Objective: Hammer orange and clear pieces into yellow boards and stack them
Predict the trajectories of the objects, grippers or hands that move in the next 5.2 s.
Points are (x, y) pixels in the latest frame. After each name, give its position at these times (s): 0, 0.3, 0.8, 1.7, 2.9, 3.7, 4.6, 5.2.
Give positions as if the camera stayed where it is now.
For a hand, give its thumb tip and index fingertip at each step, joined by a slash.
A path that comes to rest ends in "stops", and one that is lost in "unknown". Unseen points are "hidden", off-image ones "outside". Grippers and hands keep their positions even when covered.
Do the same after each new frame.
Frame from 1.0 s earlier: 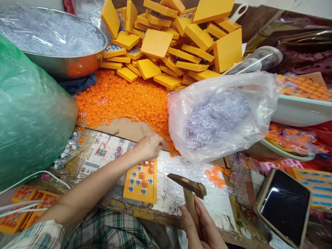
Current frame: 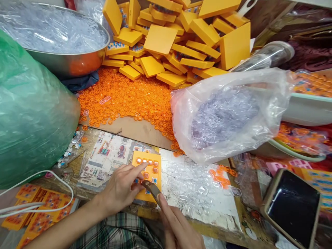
small hammer with wooden handle: (160, 199) (170, 198) (166, 200) (160, 197) (157, 196) (168, 195) (173, 192) (174, 203)
left hand: (139, 182)/(148, 164) (141, 178)/(144, 158) (144, 184)/(152, 165) (142, 182)/(144, 157) (134, 183)/(144, 171) (116, 121)/(119, 118) (122, 127)/(128, 128) (136, 172)/(143, 163)
right hand: (170, 221)/(161, 196) (171, 214)/(171, 192) (170, 217)/(168, 195) (173, 219)/(165, 194) (164, 213)/(160, 192) (168, 206)/(170, 189) (171, 205)/(176, 188) (172, 216)/(176, 199)

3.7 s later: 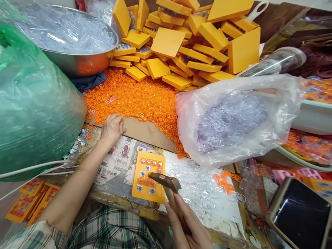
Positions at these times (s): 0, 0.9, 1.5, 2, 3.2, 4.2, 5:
small hammer with wooden handle: (171, 197) (176, 195) (177, 206) (163, 209) hidden (193, 196) (159, 187)
left hand: (120, 121)/(123, 119) (126, 127)/(132, 128) (139, 172)/(147, 164) (135, 189)/(142, 172) (174, 173)/(177, 176) (152, 138)/(155, 137) (137, 171)/(147, 154)
right hand: (171, 208)/(174, 191) (174, 207)/(180, 190) (175, 218)/(180, 201) (169, 224)/(167, 205) unknown

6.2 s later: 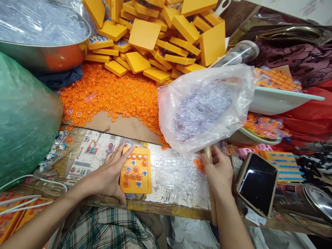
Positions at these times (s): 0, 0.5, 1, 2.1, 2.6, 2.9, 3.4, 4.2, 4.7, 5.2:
yellow board with orange caps: (136, 170) (136, 171) (137, 170) (139, 174) (142, 175) (140, 172) (138, 174) (136, 172) (139, 180) (142, 179)
left hand: (126, 203)/(132, 147) (125, 196)/(134, 150) (131, 156)/(125, 142) (135, 166)/(133, 150) (137, 168)/(134, 151) (132, 160)/(127, 145) (137, 171)/(135, 156) (143, 179)/(129, 163) (146, 184)/(135, 168) (139, 181)/(137, 161)
right hand: (203, 152)/(211, 145) (182, 153)/(182, 151) (185, 157)/(179, 155) (143, 170)/(141, 165) (144, 167)/(161, 151) (164, 154)/(174, 135) (196, 133)/(198, 123) (146, 178)/(152, 172) (157, 179)/(164, 171) (189, 140)/(191, 140)

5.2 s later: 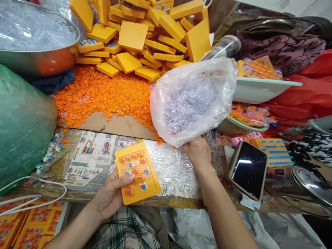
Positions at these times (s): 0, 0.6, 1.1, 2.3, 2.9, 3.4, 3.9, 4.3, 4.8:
small hammer with wooden handle: (201, 169) (201, 169) (201, 169) (201, 169) (201, 169) (201, 169) (204, 164) (202, 161) (206, 160)
yellow board with orange caps: (137, 173) (129, 164) (124, 162) hidden (69, 152) stops
yellow board with blue squares: (129, 62) (129, 62) (129, 62) (129, 62) (126, 61) (124, 132) (126, 165) (129, 165) (132, 166)
left hand: (134, 174)/(133, 157) (139, 189)/(138, 167) (134, 177)/(126, 161) (132, 72)/(128, 72) (120, 55)/(117, 58) (112, 150)/(124, 143) (122, 185)/(121, 167) (125, 181)/(114, 157) (107, 122)/(112, 122)
right hand: (183, 133)/(184, 133) (146, 180)/(141, 174) (137, 173)/(145, 158) unknown

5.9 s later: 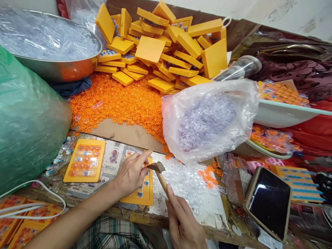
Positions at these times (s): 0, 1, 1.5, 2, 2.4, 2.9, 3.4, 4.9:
small hammer with wooden handle: (164, 183) (174, 182) (168, 181) (162, 183) (168, 183) (177, 181) (161, 181) (165, 179)
left hand: (147, 166)/(152, 152) (125, 124)/(128, 124) (134, 142)/(138, 138) (140, 165)/(146, 147) (142, 156)/(145, 144) (147, 140)/(150, 144) (134, 165)/(141, 145) (124, 131)/(126, 132)
right hand: (171, 206)/(168, 184) (173, 199)/(176, 182) (168, 200)/(173, 182) (167, 204)/(165, 185) (169, 202)/(171, 184) (174, 199)/(180, 183) (161, 198)/(163, 181) (161, 197)/(166, 181)

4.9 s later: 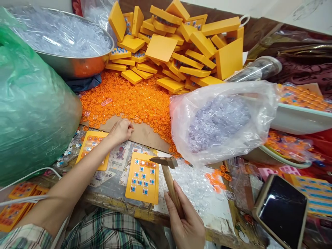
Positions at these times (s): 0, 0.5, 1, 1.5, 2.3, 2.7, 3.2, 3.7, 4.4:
small hammer with wooden handle: (169, 180) (171, 181) (161, 180) (155, 179) (175, 187) (174, 193) (180, 192) (171, 190) (178, 191)
left hand: (131, 129)/(133, 130) (137, 131)/(139, 129) (137, 162)/(145, 152) (135, 162)/(140, 146) (152, 173)/(161, 163) (152, 172)/(160, 157) (138, 140)/(142, 135) (133, 126)/(135, 119) (142, 143)/(147, 141)
right hand: (167, 197)/(173, 181) (168, 197)/(173, 181) (164, 198)/(164, 181) (161, 196)/(156, 177) (175, 207)/(181, 191) (178, 215)/(181, 197) (180, 213)/(186, 196) (178, 215)/(177, 194) (176, 210)/(184, 195)

